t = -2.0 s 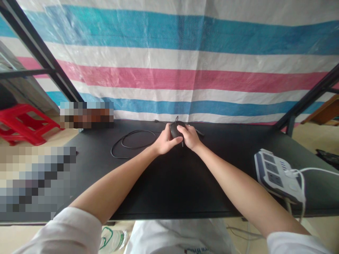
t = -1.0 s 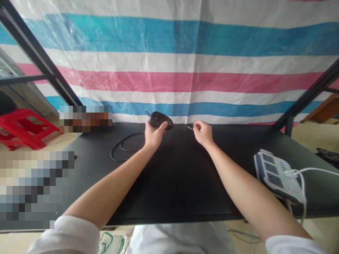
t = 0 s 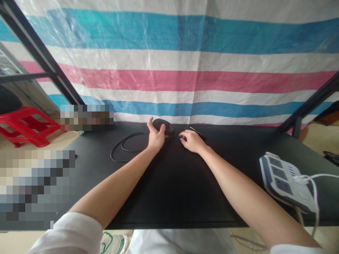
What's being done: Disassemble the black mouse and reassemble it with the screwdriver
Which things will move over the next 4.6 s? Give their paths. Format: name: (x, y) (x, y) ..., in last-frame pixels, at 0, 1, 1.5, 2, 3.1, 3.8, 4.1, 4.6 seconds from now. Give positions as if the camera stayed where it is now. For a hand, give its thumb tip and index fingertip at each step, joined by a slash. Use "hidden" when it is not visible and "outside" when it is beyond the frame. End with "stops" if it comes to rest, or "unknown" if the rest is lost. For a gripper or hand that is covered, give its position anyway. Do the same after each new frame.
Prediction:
black wired mouse: (164, 127) (167, 130) (168, 129) (171, 130) (176, 133) (180, 134) stops
left hand: (164, 124)/(152, 118) (170, 129)/(164, 120) (169, 136)/(164, 120) (168, 137)/(168, 120) (170, 135)/(168, 125) (178, 135)/(172, 130) (178, 134)/(172, 133) (175, 130)/(169, 139)
right hand: (181, 138)/(177, 137) (180, 137)/(178, 139) (182, 134)/(180, 136) (185, 130)/(184, 132) (187, 129)/(186, 132) (190, 126)/(188, 128) (192, 125)/(190, 127) (188, 126)/(187, 129)

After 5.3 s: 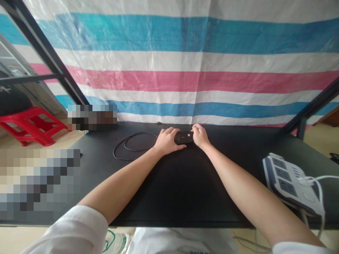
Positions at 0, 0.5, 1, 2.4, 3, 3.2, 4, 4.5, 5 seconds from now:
left hand: (184, 146)/(180, 132) (184, 145)/(179, 132) (184, 143)/(177, 133) (183, 141)/(176, 132) stops
right hand: (193, 125)/(191, 130) (192, 127)/(193, 133) (191, 128)/(189, 131) (191, 127)/(192, 130) (188, 130)/(188, 132) stops

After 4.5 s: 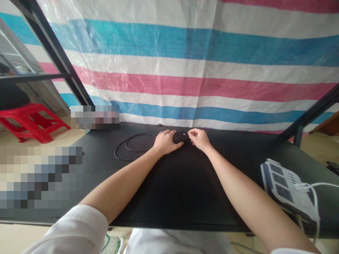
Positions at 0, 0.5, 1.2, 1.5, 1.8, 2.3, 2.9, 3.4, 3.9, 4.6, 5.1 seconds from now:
small black-handled screwdriver: hidden hidden hidden hidden hidden hidden hidden (197, 134) (201, 134) (208, 124) (207, 125)
right hand: (189, 134)/(188, 135) (188, 135)/(187, 133) (190, 135)/(187, 131) (189, 132)/(188, 131) (187, 133)/(188, 132) (187, 134)/(188, 133) (186, 132)/(188, 132) (197, 131)/(196, 127) (204, 136)/(203, 135) (204, 122)/(206, 123) (207, 127)/(210, 127)

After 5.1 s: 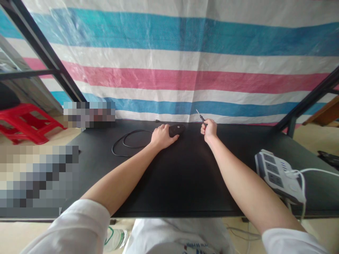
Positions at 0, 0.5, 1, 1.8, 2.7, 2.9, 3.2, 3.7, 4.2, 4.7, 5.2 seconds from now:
small black-handled screwdriver: (203, 119) (200, 120) (196, 122) (195, 122) (193, 125) stops

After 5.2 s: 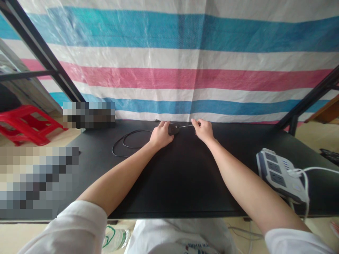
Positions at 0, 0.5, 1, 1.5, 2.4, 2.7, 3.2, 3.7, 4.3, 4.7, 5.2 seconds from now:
right hand: (191, 119)/(195, 128) (192, 120)/(193, 122) (191, 118)/(195, 129) (193, 119)/(194, 121) (193, 120)/(192, 121) (193, 119)/(194, 124) (193, 121)/(192, 120) (190, 119)/(193, 123) (193, 121)/(192, 121) (192, 120)/(192, 121) (190, 119)/(193, 124)

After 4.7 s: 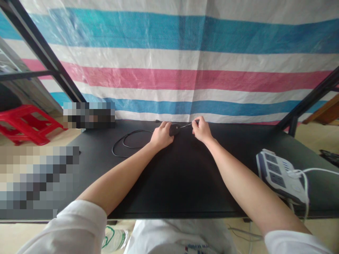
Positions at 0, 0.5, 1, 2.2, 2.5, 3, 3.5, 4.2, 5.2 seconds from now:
black wired mouse: (173, 130) (173, 130) (173, 130) (173, 130) (172, 129) (170, 125) (168, 121) (165, 121) (164, 121)
small black-handled screwdriver: (192, 123) (192, 125) (192, 125) (193, 126) (192, 126) (191, 123) (191, 122) (186, 124) (185, 124)
left hand: (171, 135)/(172, 124) (171, 135)/(172, 124) (171, 134)/(171, 124) (172, 135)/(171, 125) (173, 129)/(172, 124) (169, 130)/(165, 121) (170, 128)/(166, 119) (167, 127)/(165, 115) (166, 121)/(163, 116)
right hand: (192, 120)/(192, 121) (190, 120)/(193, 124) (189, 120)/(193, 128) (191, 121)/(192, 126) (189, 121)/(190, 125) (188, 121)/(188, 124) (187, 120)/(186, 121) (182, 124)/(181, 122) (182, 124)/(184, 123)

